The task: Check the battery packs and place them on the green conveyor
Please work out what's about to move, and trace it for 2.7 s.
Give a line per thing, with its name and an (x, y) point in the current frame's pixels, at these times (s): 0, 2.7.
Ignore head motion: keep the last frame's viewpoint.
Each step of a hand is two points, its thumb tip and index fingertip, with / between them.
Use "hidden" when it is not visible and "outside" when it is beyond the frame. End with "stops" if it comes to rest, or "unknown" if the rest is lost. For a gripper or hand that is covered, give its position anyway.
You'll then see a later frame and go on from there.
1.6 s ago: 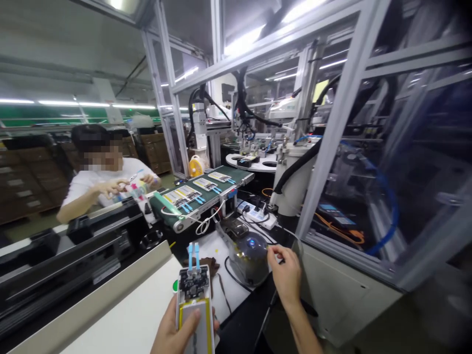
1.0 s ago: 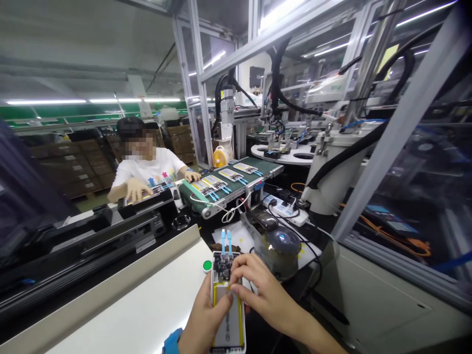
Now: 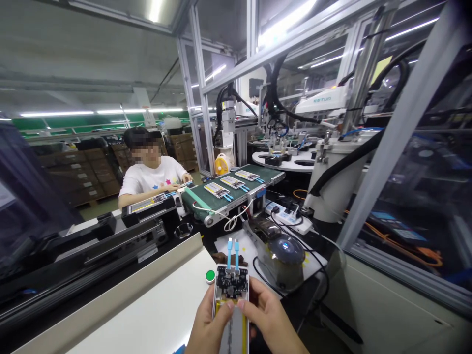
left hand: (235, 296)/(231, 285) (234, 315)/(233, 288)
right hand: (235, 297)/(230, 281) (284, 248)/(275, 214)

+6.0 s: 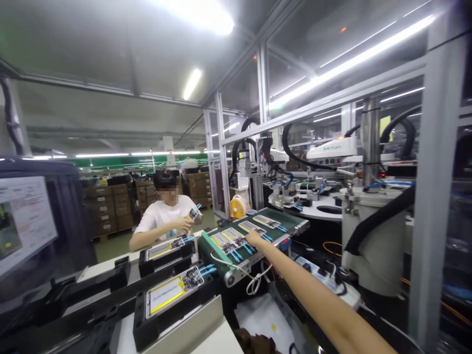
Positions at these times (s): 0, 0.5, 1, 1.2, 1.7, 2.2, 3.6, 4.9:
white battery pack with blue cables: (236, 237) (240, 265) outside outside outside outside outside outside

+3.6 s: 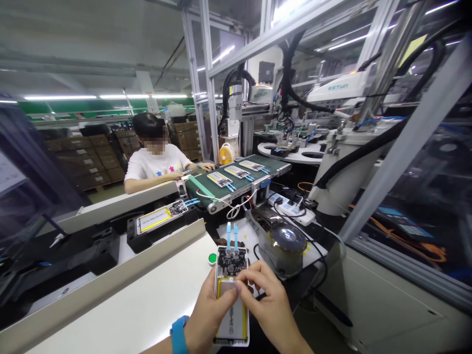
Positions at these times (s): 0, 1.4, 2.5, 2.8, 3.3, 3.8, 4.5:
white battery pack with blue cables: (232, 295) (229, 283) (230, 289) stops
left hand: (240, 284)/(234, 269) (241, 277)/(232, 269) (237, 275)/(233, 265) (239, 282)/(234, 264) (239, 279)/(234, 264) (233, 273)/(233, 262) (232, 270)/(232, 264)
right hand: (239, 281)/(237, 284) (312, 245)/(312, 246) (248, 284)/(244, 284) (245, 281)/(240, 280) (239, 278)/(237, 281) (238, 274)/(235, 278) (246, 256)/(243, 241)

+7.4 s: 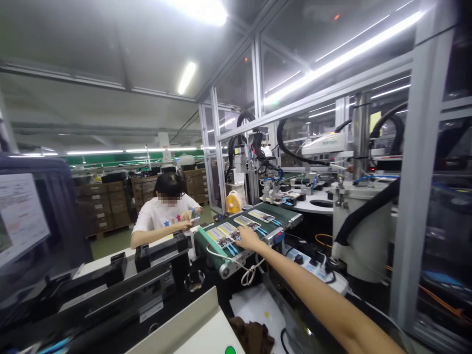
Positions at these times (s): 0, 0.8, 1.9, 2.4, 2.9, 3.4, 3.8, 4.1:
white battery pack with blue cables: (232, 233) (234, 240) outside outside outside outside outside outside
left hand: (282, 331)/(286, 322) outside outside outside outside outside outside outside
right hand: (234, 237)/(236, 231) (242, 245)/(244, 244) outside outside outside outside outside outside

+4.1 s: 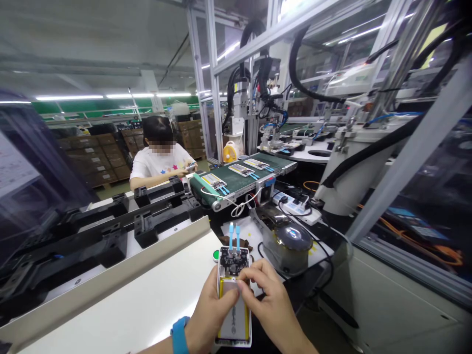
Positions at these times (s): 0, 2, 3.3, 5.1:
white battery pack with blue cables: (234, 295) (232, 282) (232, 291) (175, 209)
left hand: (240, 284)/(237, 267) (242, 282)/(236, 263) (234, 273)/(235, 264) (173, 225)/(176, 197)
right hand: (242, 280)/(239, 284) (263, 261)/(262, 261) (256, 265)/(254, 250) unknown

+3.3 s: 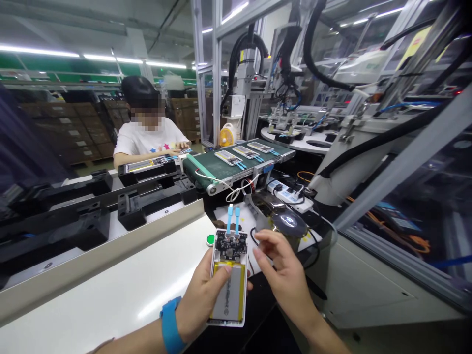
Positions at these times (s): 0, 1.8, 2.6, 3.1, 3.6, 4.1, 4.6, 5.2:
white battery pack with blue cables: (229, 278) (166, 190) (156, 192) stops
white battery pack with blue cables: (229, 157) (229, 157) (221, 156) (224, 167) (243, 280) (241, 275) (234, 274) (235, 279)
left hand: (232, 260)/(231, 249) (163, 206)/(167, 177) unknown

